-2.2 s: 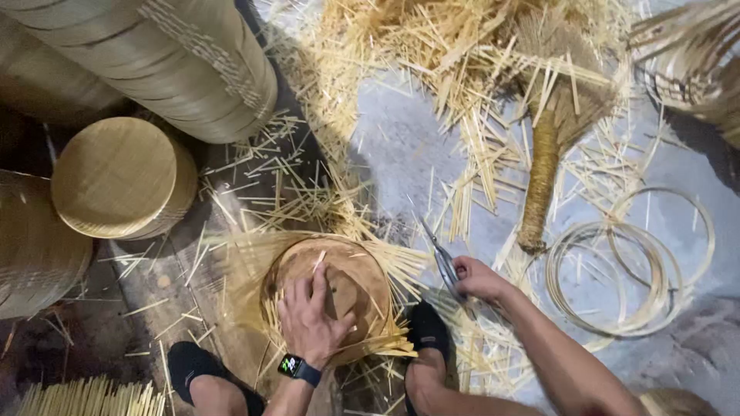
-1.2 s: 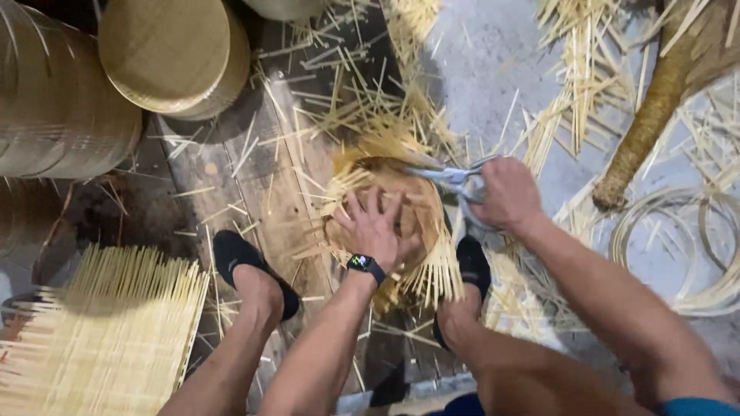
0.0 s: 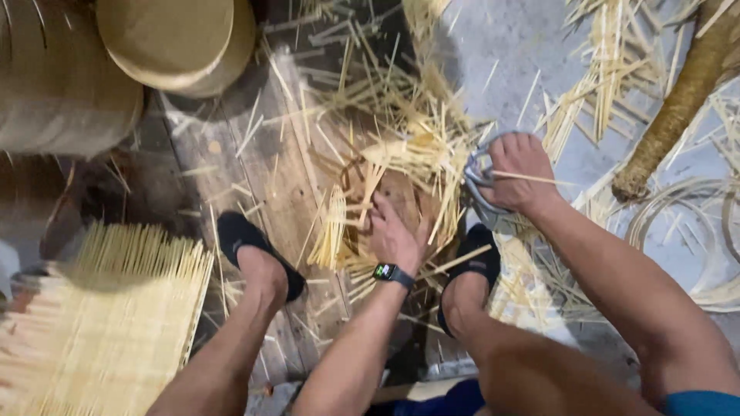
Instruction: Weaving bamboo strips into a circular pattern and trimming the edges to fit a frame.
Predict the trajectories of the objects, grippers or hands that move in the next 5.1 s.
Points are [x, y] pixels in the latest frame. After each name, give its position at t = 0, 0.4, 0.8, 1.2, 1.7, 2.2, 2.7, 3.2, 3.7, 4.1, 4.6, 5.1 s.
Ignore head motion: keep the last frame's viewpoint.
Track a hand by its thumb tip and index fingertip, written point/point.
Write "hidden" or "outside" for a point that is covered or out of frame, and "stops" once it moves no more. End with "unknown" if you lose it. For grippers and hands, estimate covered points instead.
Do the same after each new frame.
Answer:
metal scissors: [476, 171] [484, 171] [474, 161] [469, 164] [448, 155] [470, 160] [458, 159] [457, 155] [436, 159] [450, 165] [459, 170] [584, 107]
round wooden mold with handle: [395, 206] [400, 209] [401, 214] [400, 217] [397, 215] [394, 211] [393, 211] [391, 210] [392, 213] [392, 218] [394, 223] [406, 226]
round woven bamboo tray: [395, 209] [400, 212] [401, 217] [400, 219] [397, 217] [394, 213] [392, 213] [391, 212] [392, 215] [392, 220] [394, 225] [406, 227]
left hand: [427, 221]/[371, 191] [418, 231]/[382, 181] [414, 247]/[401, 187] [406, 251]/[408, 188] [437, 221]/[399, 200] [415, 248]/[411, 202] [421, 219]/[378, 176] [415, 227]/[392, 173] [408, 235]/[386, 175] [399, 247]/[410, 185] [384, 259]/[422, 207] [393, 164]/[384, 152]
right hand: [474, 181]/[493, 154] [488, 183]/[506, 165] [490, 178]/[503, 158] [483, 185]/[499, 166] [486, 157]/[489, 148] [504, 159]/[506, 158] [495, 164]/[496, 156] [482, 169]/[489, 156] [477, 183]/[475, 159] [487, 175]/[485, 165] [485, 186]/[483, 169] [539, 159]/[572, 151]

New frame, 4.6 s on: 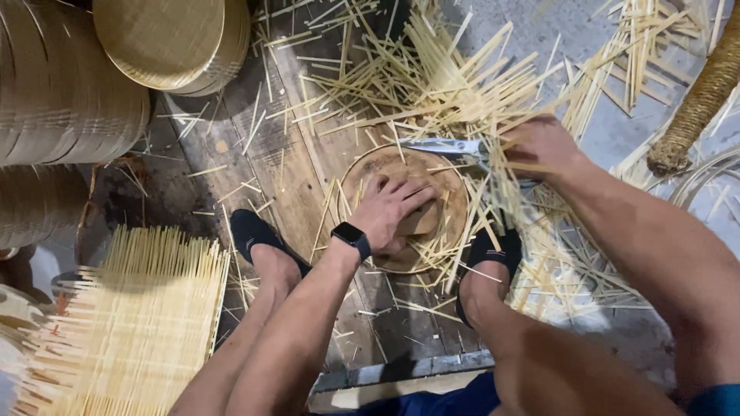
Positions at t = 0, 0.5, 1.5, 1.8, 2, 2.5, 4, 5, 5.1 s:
metal scissors: [472, 149] [612, 71] [617, 58] stops
round wooden mold with handle: [404, 208] [417, 210] [413, 213] [419, 188] [419, 179] [446, 176] [576, 166] [583, 162] [584, 160]
round woven bamboo tray: [404, 210] [417, 211] [413, 216] [419, 190] [420, 181] [427, 163] [228, 47] [166, 25] [166, 21]
left hand: [395, 245]/[433, 190] [401, 146]/[392, 133] [357, 207]/[356, 209] [373, 228]/[382, 225] [409, 238]/[409, 245] [403, 223]/[382, 178] [275, 136]/[273, 121] [213, 90]/[209, 61] [215, 91]/[210, 62]
right hand: [501, 164]/[498, 146] [561, 131]/[598, 120] [469, 212]/[479, 213] [472, 216]/[466, 214] [471, 208]/[472, 210] [426, 229]/[468, 133] [542, 176]/[602, 121] [554, 180]/[603, 121] [556, 177]/[601, 122]

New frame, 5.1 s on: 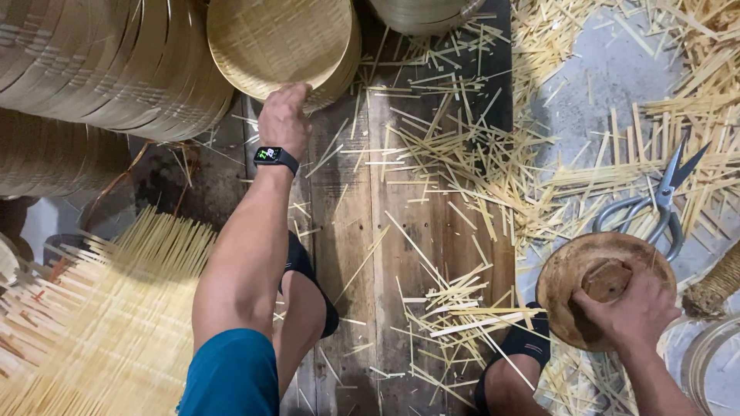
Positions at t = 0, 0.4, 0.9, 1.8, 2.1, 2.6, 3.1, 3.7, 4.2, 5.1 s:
round wooden mold with handle: [605, 290] [594, 261] [451, 253] hidden hidden hidden hidden hidden hidden hidden
round woven bamboo tray: [280, 39] [291, 71] stops
woven bamboo mat: [110, 329] [110, 329] [110, 329] [452, 276] [456, 264] [454, 254] [462, 254] [460, 239] [473, 234] [457, 266]
thin bamboo hoop: hidden hidden hidden hidden hidden hidden hidden hidden outside [518, 250]
left hand: [296, 114]/[305, 88] [409, 205]/[399, 188] [257, 270]/[251, 249] [455, 379]/[477, 344] [439, 321]/[410, 279] [432, 297]/[392, 257] [445, 321]/[447, 274] [434, 315]/[454, 279] [448, 321]/[459, 277] [392, 263]/[397, 235]
right hand: [576, 296]/[626, 262] [594, 278]/[636, 235] [509, 269]/[505, 280] [586, 296]/[549, 289] [547, 283]/[539, 271] [540, 297]/[572, 282] [501, 301]/[531, 275] [626, 314]/[656, 308] outside [699, 271]/[645, 267]

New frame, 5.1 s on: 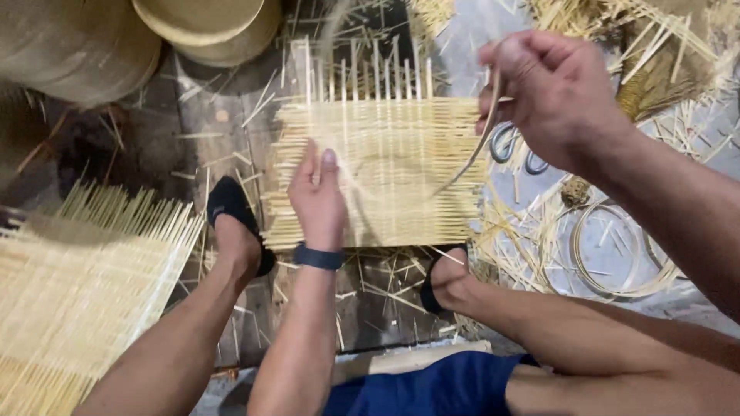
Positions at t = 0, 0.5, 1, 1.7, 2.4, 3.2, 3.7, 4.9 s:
woven bamboo mat: [379, 171] [379, 171] [379, 171] [379, 171] [379, 171] [379, 171] [379, 171] [392, 142]
thin bamboo hoop: [410, 104] [413, 121] [448, 253] [388, 101] [383, 144] [382, 170] [388, 176] [395, 161]
left hand: [317, 156]/[321, 144] [410, 168]/[410, 141] [353, 144]/[373, 173] [276, 127]/[299, 132] [305, 143]/[314, 140] [321, 172]/[313, 169] [325, 177]/[318, 175] [379, 105]/[376, 101]
right hand: [503, 46]/[481, 67] [416, 149]/[416, 131] [399, 159]/[410, 138] [473, 72]/[458, 90] [452, 141]/[454, 129] [439, 163]/[448, 158] [445, 166]/[452, 162] [364, 228]/[362, 178]

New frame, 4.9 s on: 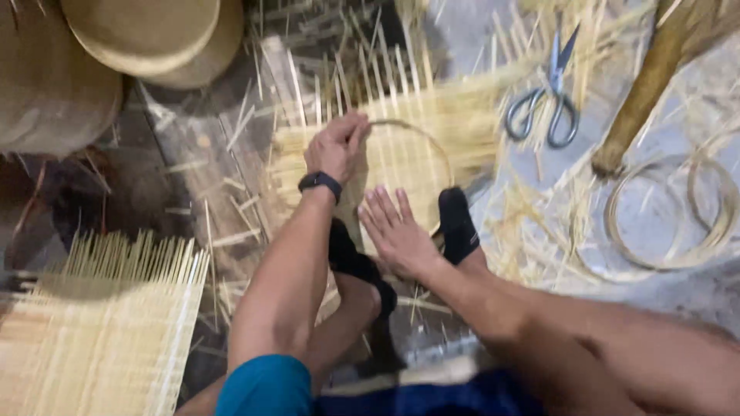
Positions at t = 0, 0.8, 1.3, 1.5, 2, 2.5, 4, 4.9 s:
metal scissors: [553, 88] [553, 88] [553, 88] [553, 88] [553, 88] [553, 88] [553, 88] [554, 165]
woven bamboo mat: [387, 168] [395, 155] [393, 171] [392, 171] [379, 169] [371, 180] [392, 179] [408, 177]
thin bamboo hoop: [395, 183] [400, 170] [399, 184] [392, 188] [381, 170] [372, 183] hidden hidden
left hand: [366, 125]/[363, 119] [372, 116]/[371, 107] [369, 113]/[370, 108] [365, 111]/[364, 106] [367, 102]/[356, 115] [360, 103]/[349, 119] [369, 250]/[385, 237] [416, 218]/[429, 175]
right hand: [374, 259]/[362, 210] [377, 227]/[365, 193] [383, 233]/[362, 202] [376, 251]/[355, 196] [393, 111]/[387, 110] [394, 109]/[392, 113] [516, 154]/[528, 153] [535, 178]/[544, 185]

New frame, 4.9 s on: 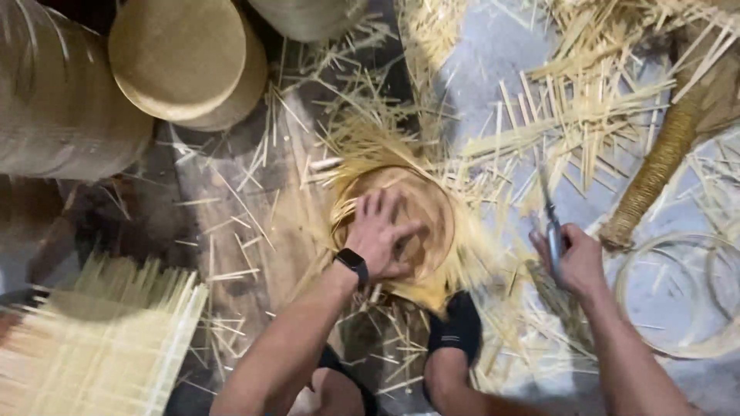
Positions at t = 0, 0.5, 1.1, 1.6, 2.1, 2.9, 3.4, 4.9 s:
metal scissors: [553, 231] [479, 205] [481, 194] [487, 198] [491, 189] [484, 196] [475, 189] [536, 250]
round wooden mold with handle: [395, 225] [395, 230] [409, 236] [395, 237] [404, 232] [396, 237] [393, 232] [410, 253]
woven bamboo mat: [399, 225] [399, 234] [408, 243] [395, 237] [397, 234] [391, 232] [390, 227] [409, 255]
left hand: [404, 269]/[421, 225] [416, 250]/[381, 189] [421, 266]/[417, 202] [405, 260]/[413, 205] [432, 253]/[424, 217] [431, 249]/[373, 212] [411, 263]/[392, 202] [389, 210]/[360, 187]
right hand: [546, 229]/[557, 237] [491, 218]/[510, 201] [488, 211]/[504, 187] [504, 216]/[511, 197] [498, 209]/[509, 193] [492, 208]/[509, 197] [479, 198]/[497, 176] [526, 271]/[537, 260]

